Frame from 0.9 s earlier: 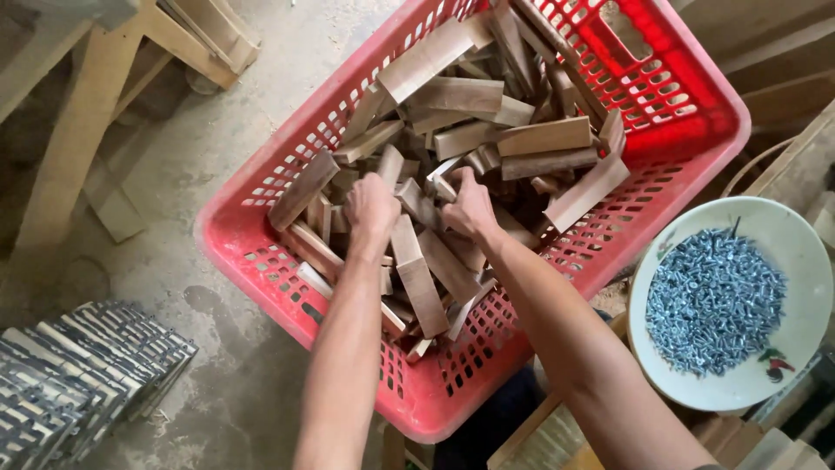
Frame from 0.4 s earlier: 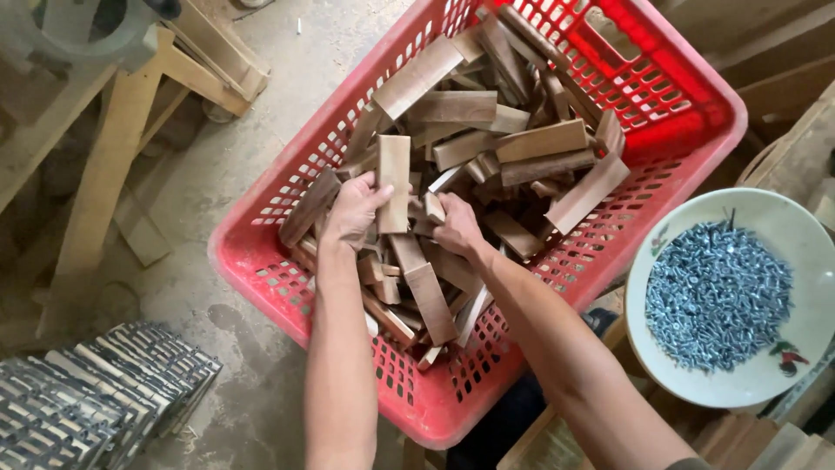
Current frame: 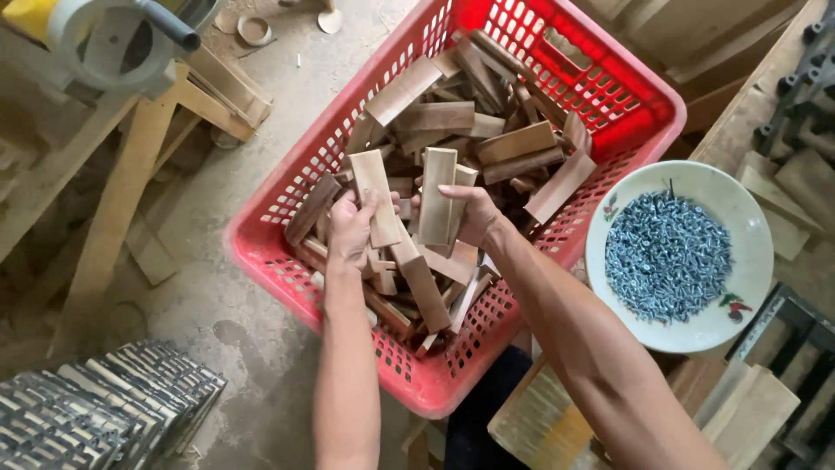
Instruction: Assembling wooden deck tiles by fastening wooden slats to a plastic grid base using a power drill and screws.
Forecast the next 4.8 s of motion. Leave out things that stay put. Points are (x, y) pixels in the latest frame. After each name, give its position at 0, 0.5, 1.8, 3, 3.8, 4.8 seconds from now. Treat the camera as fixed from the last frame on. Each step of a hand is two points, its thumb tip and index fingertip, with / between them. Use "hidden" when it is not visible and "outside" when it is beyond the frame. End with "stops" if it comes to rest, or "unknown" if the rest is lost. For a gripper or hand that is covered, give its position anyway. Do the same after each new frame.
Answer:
bunch of wooden slats: (374, 197) (371, 217) (384, 213) (367, 222) (375, 208) (379, 216)
brown wooden slat: (438, 196) (478, 159) (478, 137) stops
left hand: (378, 188)/(379, 191) (387, 204)/(378, 206) (391, 194)/(399, 192) (363, 199)/(364, 181) (384, 186)/(364, 178) (387, 188)/(383, 190)
right hand: (438, 192)/(418, 182) (472, 145)/(485, 152) (438, 157)/(428, 181) (465, 291)/(458, 268) (404, 241)/(408, 201) (431, 203)/(429, 165)

